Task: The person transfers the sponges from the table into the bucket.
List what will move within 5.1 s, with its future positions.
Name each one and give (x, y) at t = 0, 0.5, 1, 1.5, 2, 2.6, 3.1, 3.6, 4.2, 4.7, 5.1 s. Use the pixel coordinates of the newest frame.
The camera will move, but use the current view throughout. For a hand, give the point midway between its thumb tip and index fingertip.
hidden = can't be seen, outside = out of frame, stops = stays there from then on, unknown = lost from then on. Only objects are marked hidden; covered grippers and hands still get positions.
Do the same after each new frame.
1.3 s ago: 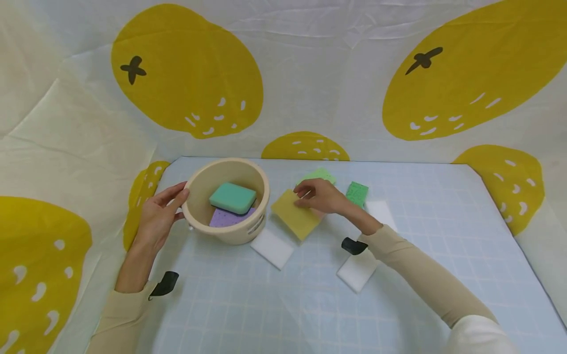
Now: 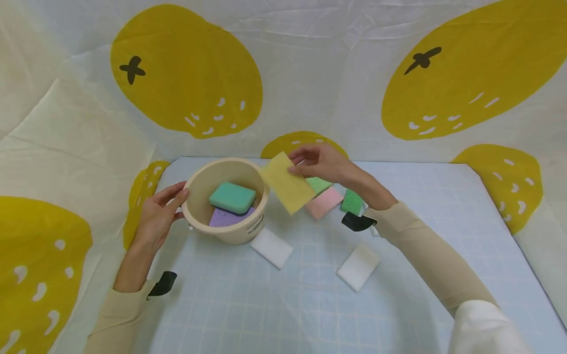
yellow sponge: (288, 183) (260, 178) (241, 182) (229, 193) (227, 206) stops
right hand: (288, 166) (261, 160) (242, 165) (227, 176) (219, 193) (215, 198) (222, 191) (233, 186) (255, 182) (269, 189) (274, 202)

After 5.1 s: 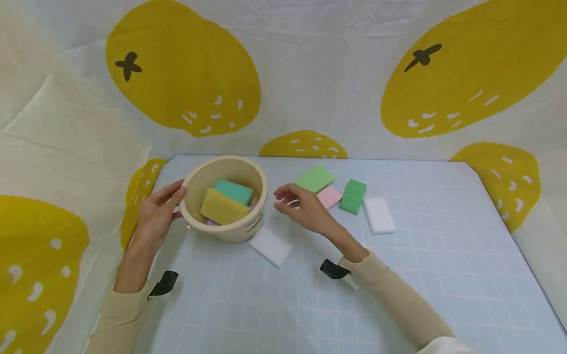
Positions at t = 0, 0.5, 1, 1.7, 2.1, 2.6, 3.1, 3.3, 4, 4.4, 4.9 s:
white sponge: (270, 246) (270, 246) (270, 246) (268, 249) (275, 254) (282, 246) (283, 241) (283, 240) (273, 221) (258, 202) (239, 189)
right hand: (273, 201) (275, 220) (269, 236) (265, 243) (274, 244) (283, 236) (285, 230) (285, 228) (275, 207) (262, 190) (242, 177)

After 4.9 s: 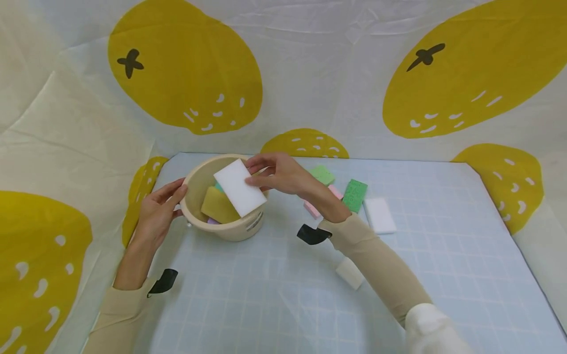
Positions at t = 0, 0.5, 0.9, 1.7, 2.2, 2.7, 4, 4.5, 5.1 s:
white sponge: (240, 188) (229, 195) (225, 202) stops
right hand: (243, 176) (229, 182) (222, 192) (224, 192) (241, 186) (264, 189) (318, 227) (334, 246) (349, 265)

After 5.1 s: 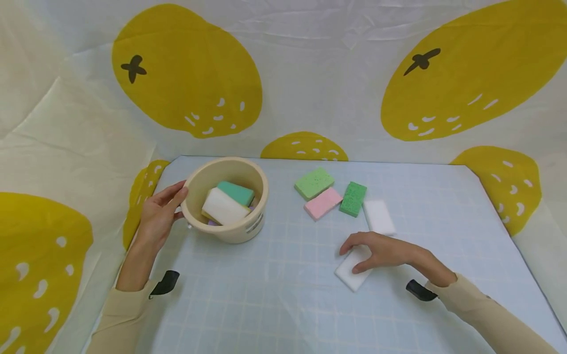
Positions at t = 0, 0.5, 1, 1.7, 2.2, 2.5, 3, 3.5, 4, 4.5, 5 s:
white sponge: (357, 267) (357, 268) (354, 264) (335, 241) (324, 229) (316, 217) (301, 198) (283, 180) (263, 173) (246, 171) (238, 174)
right hand: (348, 266) (353, 272) (350, 262) (338, 237) (331, 222) (324, 210) (309, 191) (290, 172) (269, 165) (250, 165) (240, 166)

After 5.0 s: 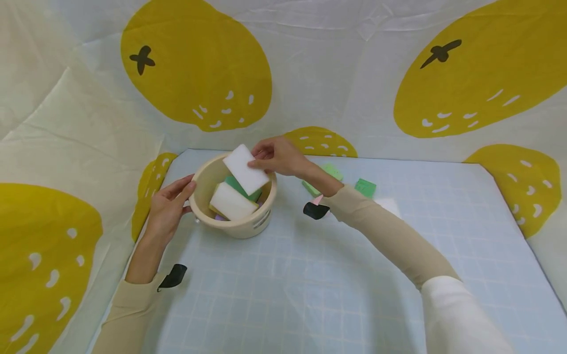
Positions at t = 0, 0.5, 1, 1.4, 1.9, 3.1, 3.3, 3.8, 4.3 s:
white sponge: (246, 169) (243, 177) stops
right hand: (248, 162) (240, 167) (238, 170) (240, 167) (254, 159) (302, 162) (307, 164) (313, 170) (314, 177)

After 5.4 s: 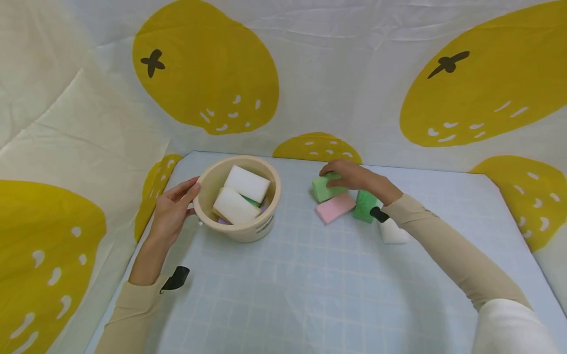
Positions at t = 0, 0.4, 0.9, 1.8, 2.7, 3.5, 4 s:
light green sponge: (329, 187) (331, 182) (336, 174) (330, 165) (294, 163) (255, 176) (232, 191)
right hand: (323, 182) (328, 175) (333, 169) (332, 156) (299, 150) (259, 164) (236, 179)

